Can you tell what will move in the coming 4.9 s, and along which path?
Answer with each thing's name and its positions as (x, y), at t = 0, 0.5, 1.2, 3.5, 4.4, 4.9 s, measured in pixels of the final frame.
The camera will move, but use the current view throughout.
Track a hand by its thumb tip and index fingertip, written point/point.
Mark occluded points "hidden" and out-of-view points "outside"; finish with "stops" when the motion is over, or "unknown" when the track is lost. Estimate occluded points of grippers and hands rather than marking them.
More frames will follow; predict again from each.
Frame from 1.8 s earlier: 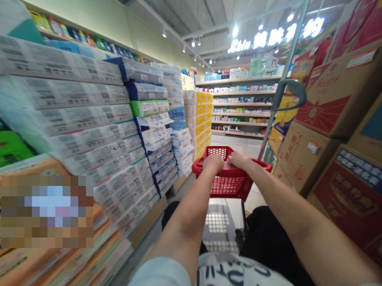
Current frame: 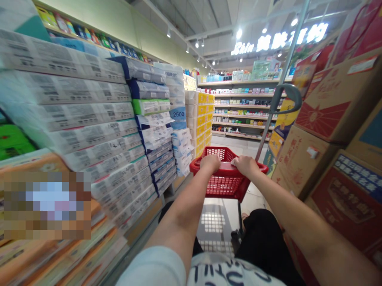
right hand: (233, 162)/(237, 164) (235, 163)/(238, 165) (231, 164)/(229, 164) (226, 164)/(228, 167) (225, 164)/(228, 166) unknown

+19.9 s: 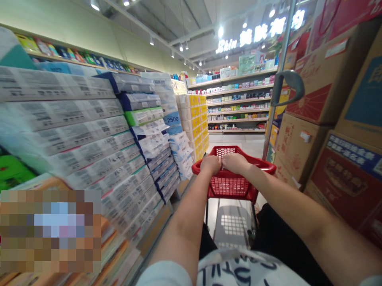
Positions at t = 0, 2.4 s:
left hand: (220, 157)/(218, 163) (227, 161)/(227, 162)
right hand: (223, 161)/(226, 164) (237, 161)/(237, 162)

